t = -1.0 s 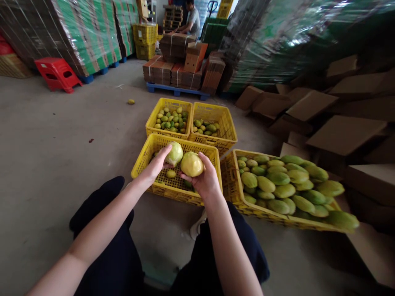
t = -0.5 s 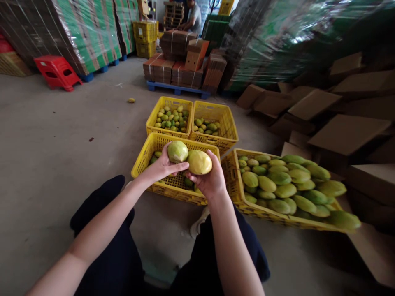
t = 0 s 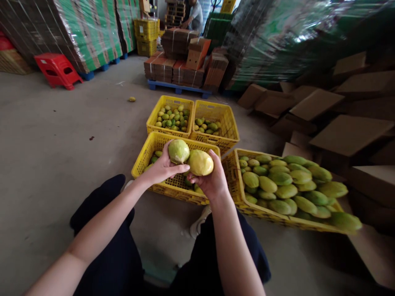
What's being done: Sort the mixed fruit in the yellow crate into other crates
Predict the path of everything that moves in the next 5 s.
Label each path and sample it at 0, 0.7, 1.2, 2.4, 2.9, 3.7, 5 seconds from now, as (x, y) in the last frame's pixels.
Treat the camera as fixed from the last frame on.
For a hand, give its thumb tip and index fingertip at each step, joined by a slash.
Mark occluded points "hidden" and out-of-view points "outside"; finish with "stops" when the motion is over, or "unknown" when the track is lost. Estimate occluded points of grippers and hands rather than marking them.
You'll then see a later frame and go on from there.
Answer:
small yellow-green papaya: (178, 151) (181, 152) (182, 154) hidden (185, 163) (182, 157) (168, 160)
yellow papaya: (201, 163) (203, 164) (204, 165) (211, 157) (210, 159) (204, 158) (178, 168)
left hand: (190, 168)/(178, 138) (192, 174)/(174, 132) (191, 177)/(176, 133) unknown
right hand: (206, 147)/(190, 157) (209, 150)/(191, 150) (210, 152)/(194, 147) (203, 156)/(211, 144) (190, 166)/(208, 147) (195, 156)/(204, 144) (175, 163)/(171, 155)

